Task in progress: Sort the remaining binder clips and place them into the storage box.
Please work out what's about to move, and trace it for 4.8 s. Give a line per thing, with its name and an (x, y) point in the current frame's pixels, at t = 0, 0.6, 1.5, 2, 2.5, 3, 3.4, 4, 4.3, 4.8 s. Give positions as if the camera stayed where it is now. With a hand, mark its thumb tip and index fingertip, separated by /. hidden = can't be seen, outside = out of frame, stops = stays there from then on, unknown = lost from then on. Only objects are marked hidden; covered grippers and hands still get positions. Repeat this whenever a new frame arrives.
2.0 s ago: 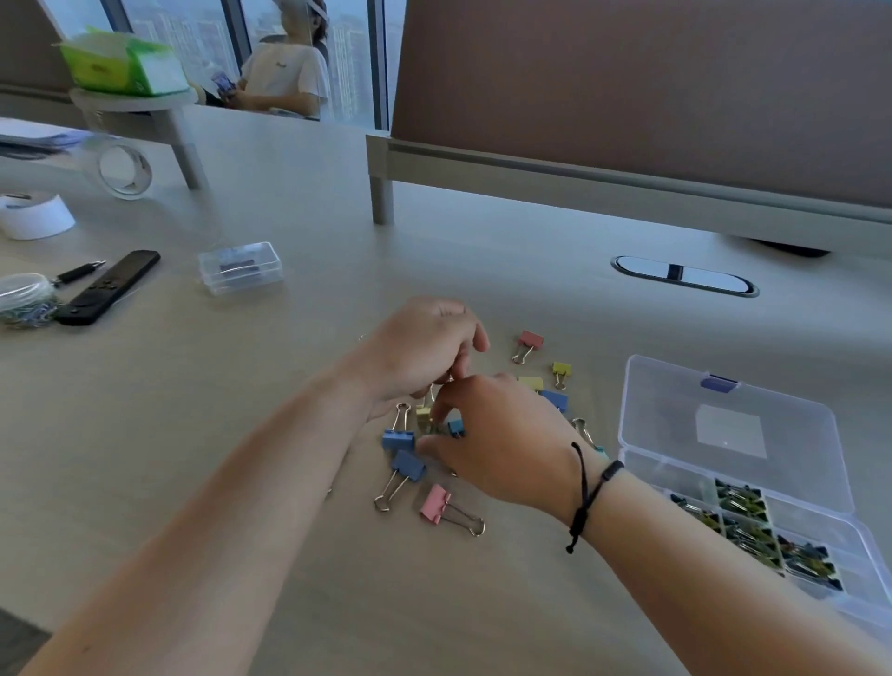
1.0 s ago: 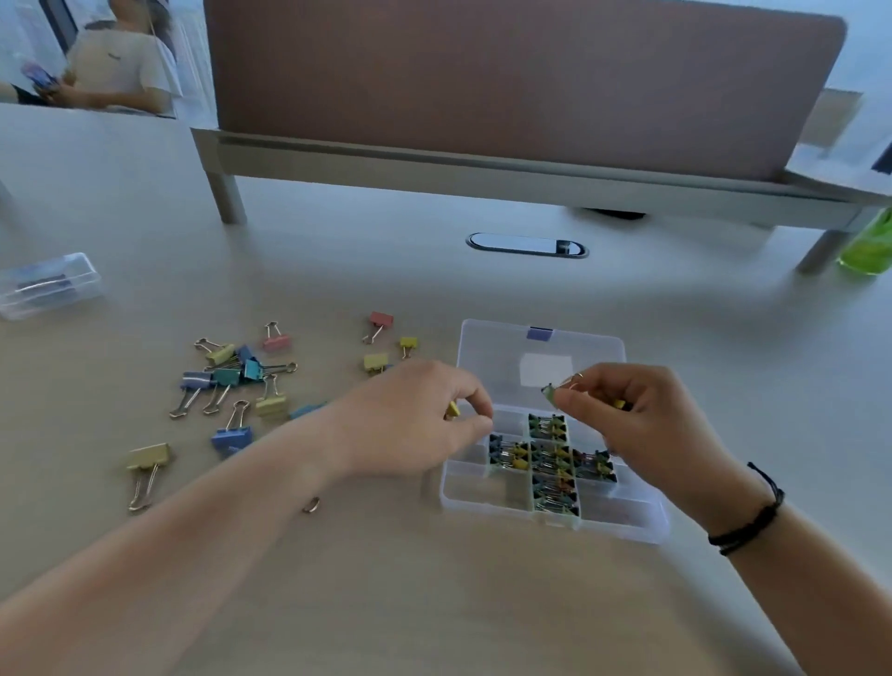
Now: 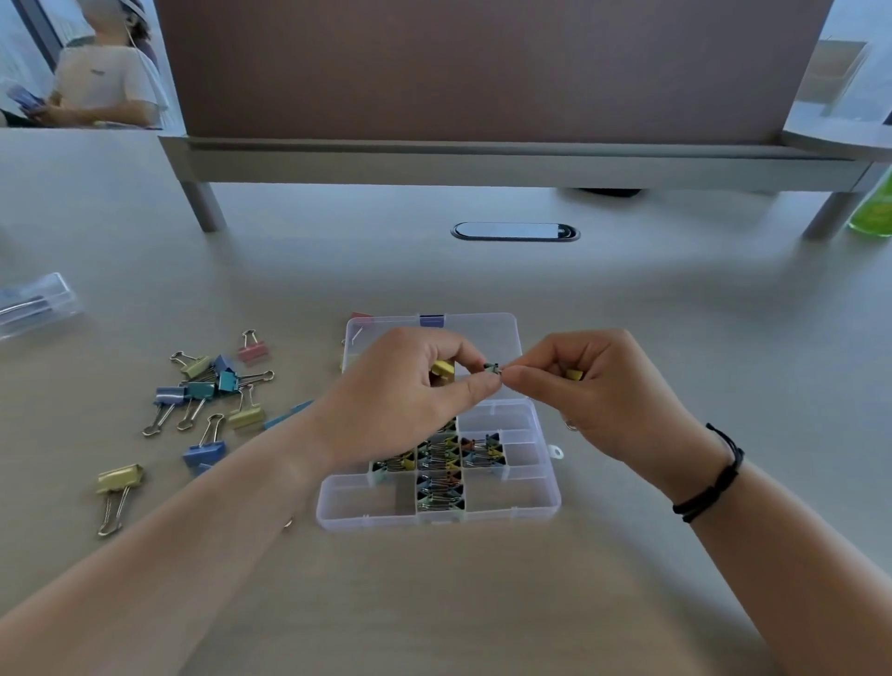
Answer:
small green binder clip: (492, 369) (516, 432) hidden hidden (506, 439) stops
small yellow binder clip: hidden hidden hidden hidden (552, 384) (530, 403) (517, 396) (525, 440) stops
small yellow binder clip: (573, 375) (584, 402) hidden hidden hidden (543, 376) (553, 373) (569, 412) stops
small yellow binder clip: (442, 369) (469, 380) (484, 395) (482, 396) (475, 355) (472, 364) (466, 358) (488, 407) (495, 413) (501, 406)
left hand: (497, 377)/(494, 385) (521, 407)/(509, 415) (521, 438)/(508, 429) (521, 427)/(511, 430) (515, 359)/(526, 375) (540, 383)/(518, 387) (519, 371)/(507, 383) (533, 444)/(510, 446) (534, 442)/(507, 448) (525, 446)/(513, 431)
right hand: (501, 370)/(503, 381) (522, 433)/(544, 438) (500, 447)/(518, 417) (499, 446)/(521, 437) (535, 365)/(509, 365) (524, 397)/(512, 369) (516, 395)/(517, 384) (522, 446)/(524, 446) stops

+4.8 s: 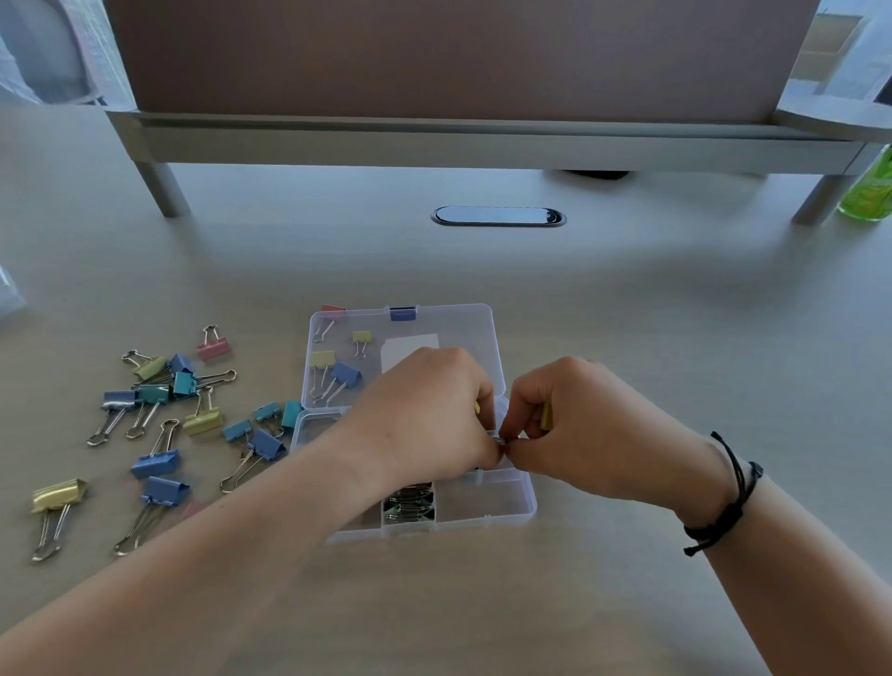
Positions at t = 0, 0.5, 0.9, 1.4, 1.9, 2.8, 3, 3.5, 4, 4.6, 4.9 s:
small yellow binder clip: (545, 415) (537, 371) (507, 403) (504, 447) (500, 444) (484, 455) (484, 455) (483, 456) hidden hidden hidden
small yellow binder clip: (478, 407) (477, 407) (437, 352) (467, 413) (474, 414) (472, 387) (474, 373) (498, 405) (513, 445) (514, 456) (515, 455)
left hand: (503, 449)/(490, 434) (518, 442)/(498, 426) (509, 375)/(498, 375) (504, 457)/(495, 448) (503, 459)/(493, 446) (498, 411)/(504, 396) (458, 377)/(491, 377) (508, 416)/(496, 419) (520, 448)/(516, 451) (516, 462)/(512, 462) (519, 469)/(509, 461)
right hand: (507, 449)/(502, 447) (537, 382)/(500, 368) (507, 425)/(506, 365) (508, 456)/(505, 426) (498, 455)/(509, 432) (500, 450)/(502, 442) (491, 452)/(502, 441) (500, 413)/(498, 398) (518, 457)/(513, 441) (519, 459)/(511, 457) (521, 460)/(511, 457)

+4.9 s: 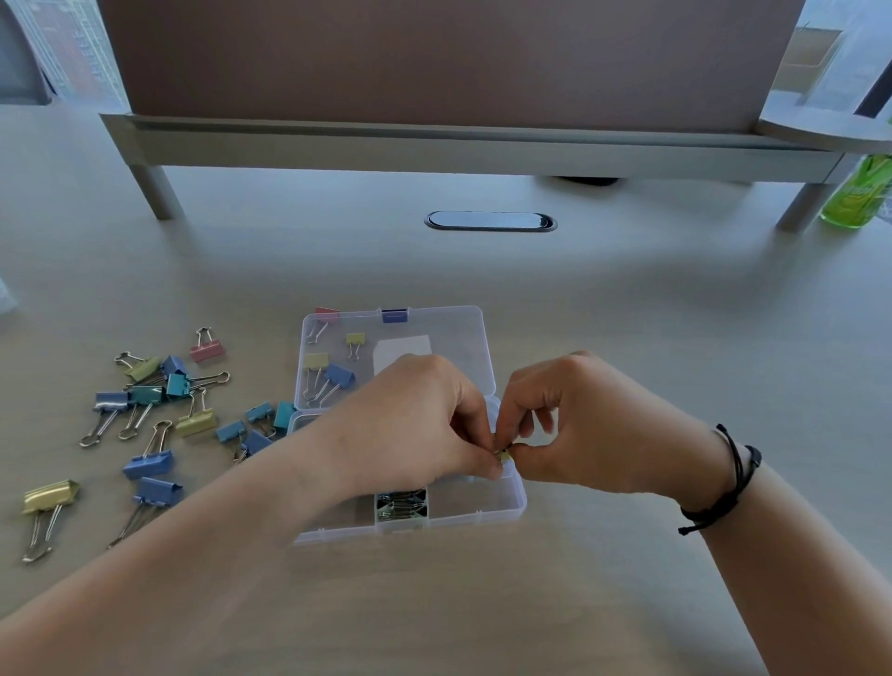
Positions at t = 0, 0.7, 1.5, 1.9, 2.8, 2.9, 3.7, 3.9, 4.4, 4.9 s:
pink binder clip: hidden hidden (186, 526) (186, 526) hidden hidden hidden hidden hidden (231, 366)
large blue binder clip: (159, 492) (159, 492) (159, 492) (159, 492) (174, 490) (177, 491) (185, 517) stops
teal binder clip: (177, 383) (177, 383) (177, 383) (177, 383) (177, 383) (177, 383) (181, 392) (193, 406) (199, 404) (195, 323)
blue binder clip: (173, 365) (173, 365) (173, 365) (173, 365) (173, 365) (173, 365) (151, 395) (150, 394) (169, 402) (176, 406)
teal binder clip: (146, 394) (146, 394) (146, 394) (146, 394) (146, 394) (146, 394) (121, 414) (109, 422) (86, 435) (86, 435)
left hand: (508, 468)/(499, 461) (485, 416)/(486, 413) (71, 396)/(114, 383) (96, 420)/(106, 408) (156, 491)/(189, 443) (156, 498)/(190, 454) (144, 415)/(131, 388) (140, 420)/(123, 384) (134, 422)/(123, 404) (119, 410)/(115, 410)
right hand: (510, 459)/(501, 456) (493, 434)/(483, 437) (237, 488)/(222, 473) (181, 511)/(215, 469) (157, 499)/(169, 488) (159, 488)/(162, 473) (151, 409)/(163, 379) (185, 412)/(173, 395) (179, 410)/(176, 390) (188, 326)/(156, 327)

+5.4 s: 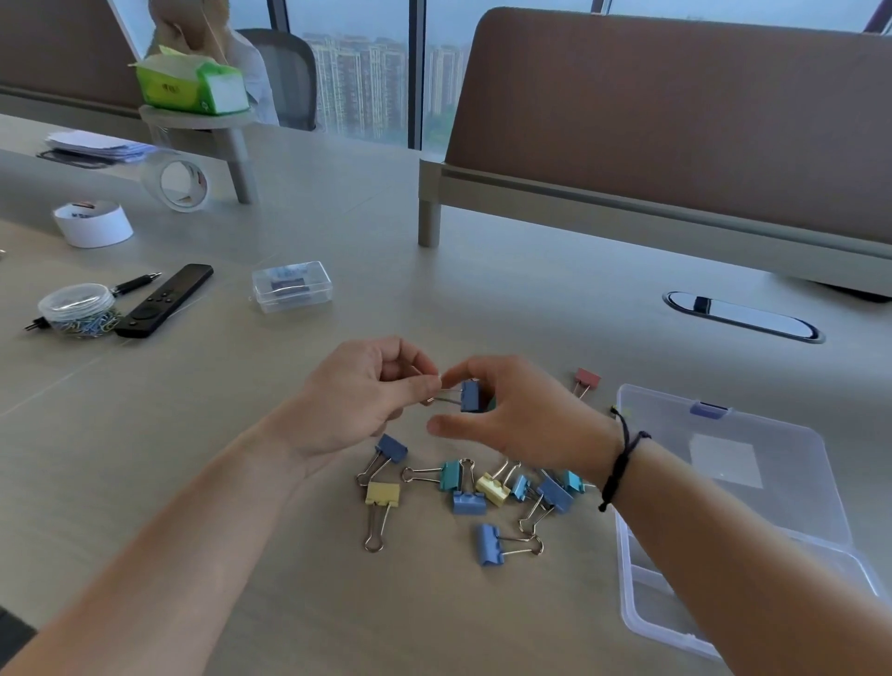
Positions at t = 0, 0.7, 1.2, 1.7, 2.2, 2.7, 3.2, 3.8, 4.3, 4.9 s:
teal binder clip: (524, 385) (552, 422) (751, 519) (822, 535) outside (883, 541) (741, 510) (729, 517) (717, 523) (688, 528)
blue binder clip: (471, 396) (528, 414) (693, 491) (727, 511) (762, 531) (798, 552) hidden hidden hidden hidden
teal binder clip: (450, 475) (454, 472) (619, 469) (692, 479) (645, 478) (642, 531) (635, 529) hidden hidden hidden
left hand: (437, 384)/(436, 382) (457, 488)/(466, 460) (600, 495)/(623, 456) (714, 478)/(704, 482) (663, 481)/(660, 492) (646, 497)/(650, 500) (642, 497)/(648, 490) (746, 531)/(810, 509) (719, 549)/(721, 515) (721, 534)/(696, 494)
right hand: (421, 423)/(438, 400) (485, 431)/(492, 429) (686, 471)/(655, 455) (822, 505)/(830, 521) (782, 529)/(810, 519) (763, 516)/(790, 522) (671, 509)/(686, 516) (746, 495)/(704, 424) (768, 442)/(724, 421) (777, 458)/(770, 432)

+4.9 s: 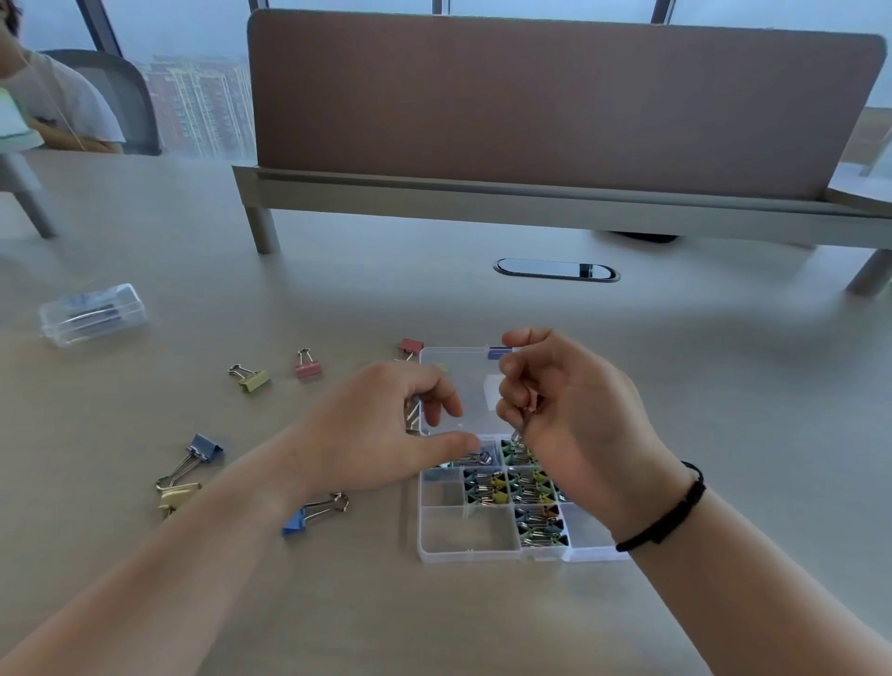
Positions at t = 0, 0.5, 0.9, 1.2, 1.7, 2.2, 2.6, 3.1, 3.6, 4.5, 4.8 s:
clear plastic storage box: (513, 450) (513, 450) (513, 450) (513, 450) (513, 450) (535, 463) (557, 456) (537, 459) stops
pink binder clip: (528, 407) (498, 391) (509, 396) (481, 431) (481, 455) (505, 457) (523, 458) (527, 462) hidden hidden hidden
small yellow binder clip: (438, 369) (438, 369) (438, 369) (438, 369) (438, 369) (438, 369) (438, 369) (438, 369) (398, 368) (308, 366) hidden
left hand: (479, 443)/(463, 416) (486, 418)/(457, 394) (471, 420)/(452, 394) (456, 428)/(443, 408) (459, 442)/(462, 439) (485, 449)/(476, 443) (416, 378)/(413, 372) (410, 358)/(433, 341) (434, 368)/(434, 373) (350, 332)/(343, 358) (342, 447)/(342, 430)
right hand: (511, 367)/(501, 347) (559, 297)/(479, 311) (533, 309)/(480, 338) (473, 438)/(470, 433) (477, 449)/(474, 455) (485, 464)/(500, 458) (518, 465)/(538, 460) (499, 444)/(522, 445) (493, 446)/(515, 441) (457, 422)/(472, 422) (348, 415)/(346, 404)

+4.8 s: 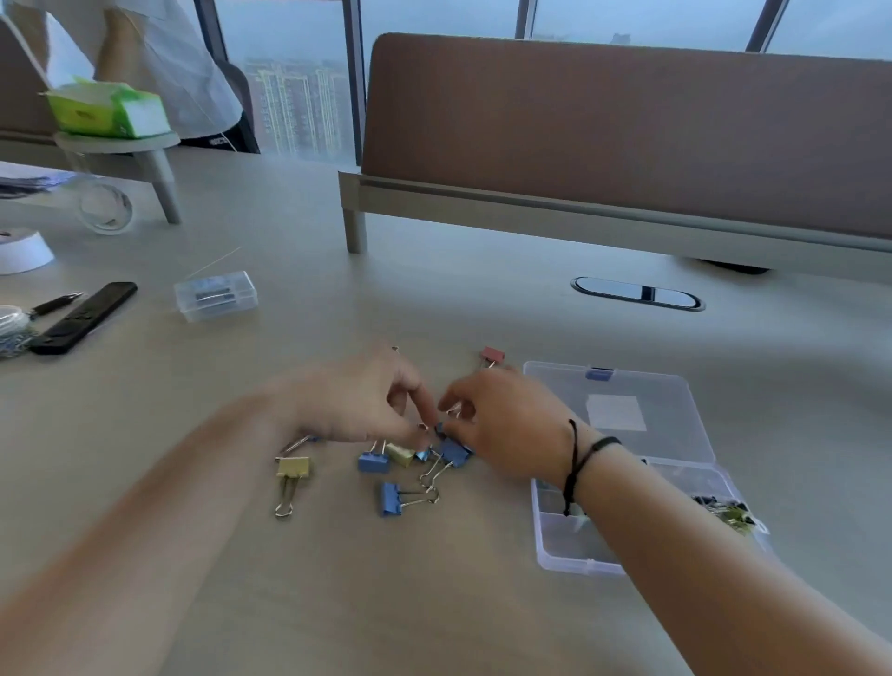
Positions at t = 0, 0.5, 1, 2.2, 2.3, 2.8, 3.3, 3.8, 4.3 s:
small teal binder clip: (442, 429) (449, 408) (579, 403) (567, 455) (566, 453) (563, 468) hidden hidden hidden
small teal binder clip: (422, 454) (418, 443) hidden hidden hidden hidden hidden (557, 475) (557, 476)
left hand: (437, 444)/(437, 429) (413, 455)/(415, 433) (424, 448)/(404, 427) (569, 460)/(565, 471) (571, 460)/(564, 464) (558, 470)/(539, 479) (547, 480)/(542, 481) (550, 486)/(543, 478) (556, 480)/(547, 481)
right hand: (440, 415)/(435, 404) (443, 409)/(431, 409) (579, 414)/(560, 399) (580, 465)/(580, 460) (582, 464)/(579, 462) (576, 470)/(573, 479) (598, 455)/(602, 445) (567, 474)/(564, 478) (565, 473)/(560, 480)

